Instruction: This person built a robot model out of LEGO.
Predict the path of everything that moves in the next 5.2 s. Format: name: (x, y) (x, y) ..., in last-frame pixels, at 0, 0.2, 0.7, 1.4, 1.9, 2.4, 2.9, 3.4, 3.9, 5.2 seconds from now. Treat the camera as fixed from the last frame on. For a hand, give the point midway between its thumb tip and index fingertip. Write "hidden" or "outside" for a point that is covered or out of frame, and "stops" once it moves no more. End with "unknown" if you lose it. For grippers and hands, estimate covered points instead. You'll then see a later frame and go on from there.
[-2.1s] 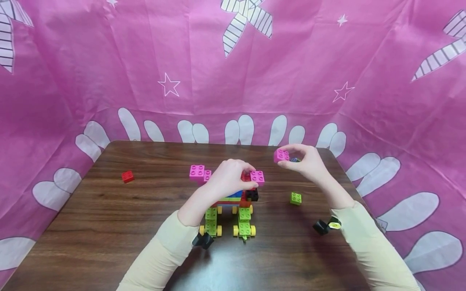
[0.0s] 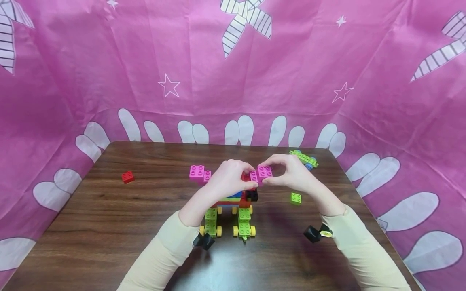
left hand: (262, 180) (261, 180) (261, 180) (261, 180) (261, 180) (262, 177) (258, 172) (227, 160) (167, 144) (129, 175)

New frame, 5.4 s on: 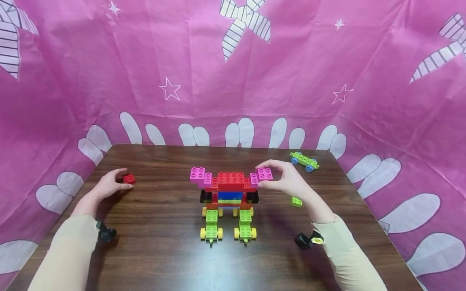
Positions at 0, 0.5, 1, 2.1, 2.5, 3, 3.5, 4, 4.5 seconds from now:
red 2x2 brick: (129, 179) (129, 179) (129, 179) (137, 163) (148, 152) (176, 147) (205, 154) (223, 163) (232, 171)
left hand: (130, 179) (131, 182) (130, 182) (138, 165) (150, 153) (178, 149) (209, 155) (227, 165) (236, 174)
right hand: (263, 178) (262, 177) (262, 177) (261, 176) (256, 173) (246, 176) (243, 180) stops

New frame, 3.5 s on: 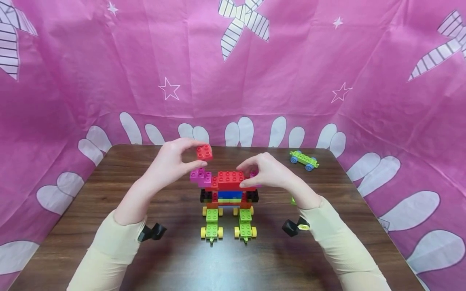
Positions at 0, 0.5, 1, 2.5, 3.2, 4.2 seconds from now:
red 2x2 brick: (204, 153) (221, 162) (230, 170) stops
left hand: (208, 154) (227, 164) (235, 173) (236, 177) stops

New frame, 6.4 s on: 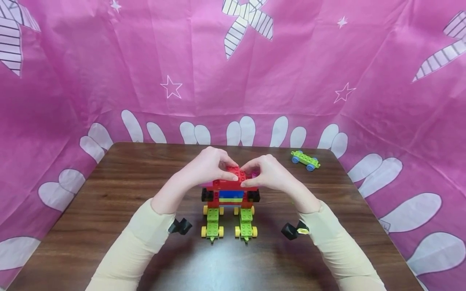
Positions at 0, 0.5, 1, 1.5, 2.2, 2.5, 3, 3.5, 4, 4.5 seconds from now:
lime green 2x2 brick: hidden hidden (297, 200) (297, 200) (297, 200) (297, 200) (297, 200) (297, 199) (298, 199) (295, 185)
right hand: (244, 180) (243, 179) (247, 169) (273, 153) (296, 171) (298, 183) (300, 194) (302, 202) (302, 203) (300, 186)

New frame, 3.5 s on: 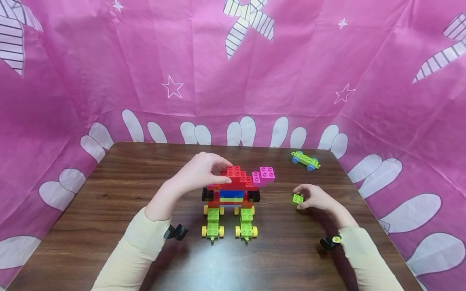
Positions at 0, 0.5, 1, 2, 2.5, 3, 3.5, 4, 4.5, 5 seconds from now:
lime green 2x2 brick: (298, 199) (298, 200) (295, 185) (262, 148) (240, 158) (235, 166) stops
right hand: (302, 202) (302, 203) (300, 186) (267, 149) (244, 160) (238, 168) (237, 170) stops

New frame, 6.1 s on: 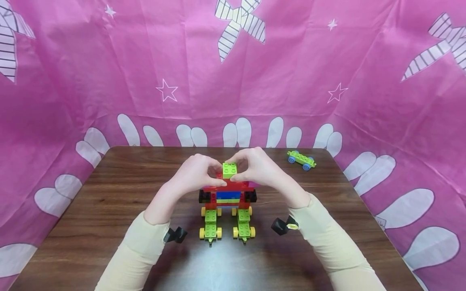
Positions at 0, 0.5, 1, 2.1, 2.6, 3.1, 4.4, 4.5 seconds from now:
right hand: (231, 173) (231, 173) (241, 163) (309, 145) (311, 152) (310, 157) stops

